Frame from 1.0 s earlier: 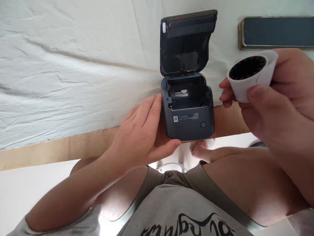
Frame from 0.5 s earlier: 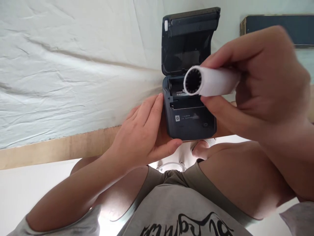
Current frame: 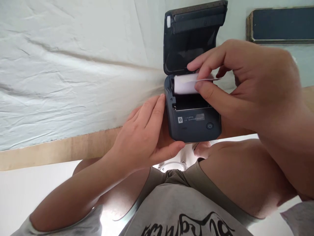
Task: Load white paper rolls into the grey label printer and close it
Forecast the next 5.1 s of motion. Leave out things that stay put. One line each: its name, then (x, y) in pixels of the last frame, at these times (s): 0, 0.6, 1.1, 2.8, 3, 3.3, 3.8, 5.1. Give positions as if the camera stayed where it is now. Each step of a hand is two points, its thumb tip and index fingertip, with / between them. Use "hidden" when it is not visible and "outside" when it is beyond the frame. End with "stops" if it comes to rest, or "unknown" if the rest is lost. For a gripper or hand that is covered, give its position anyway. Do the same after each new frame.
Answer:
white paper roll with wide black core: (191, 84) (194, 105) (198, 109) (199, 114) stops
left hand: (187, 153)/(170, 94) (182, 145)/(188, 113) (181, 143)/(187, 115) (192, 152)/(176, 89) (189, 146)/(174, 91) (186, 143)/(168, 97) (196, 146)/(173, 95) (185, 137)/(174, 93)
right hand: (200, 86)/(196, 81) (207, 113)/(203, 109) (239, 62)/(234, 18) (233, 137)/(211, 104) (235, 139)/(218, 100) (209, 99)/(202, 66) (219, 104)/(202, 69) (224, 64)/(204, 53)

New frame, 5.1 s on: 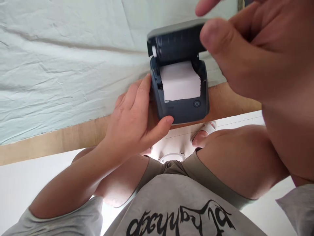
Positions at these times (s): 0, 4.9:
white paper roll with wide black core: (180, 80) (185, 94)
left hand: (172, 118)/(160, 75) (167, 120)/(177, 98)
right hand: (200, 26)/(186, 25) (212, 18)/(191, 19)

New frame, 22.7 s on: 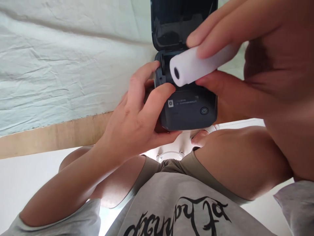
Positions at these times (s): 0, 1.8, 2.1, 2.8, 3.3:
grey label printer: (186, 94) (187, 87) stops
white paper roll with narrow core: (201, 63) (191, 90) (194, 100) stops
left hand: (182, 127)/(179, 88) (172, 122)/(186, 111) (173, 122)/(183, 109) (176, 122)/(184, 81) (183, 130)/(160, 67)
right hand: (200, 69)/(180, 55) (218, 40)/outside unknown

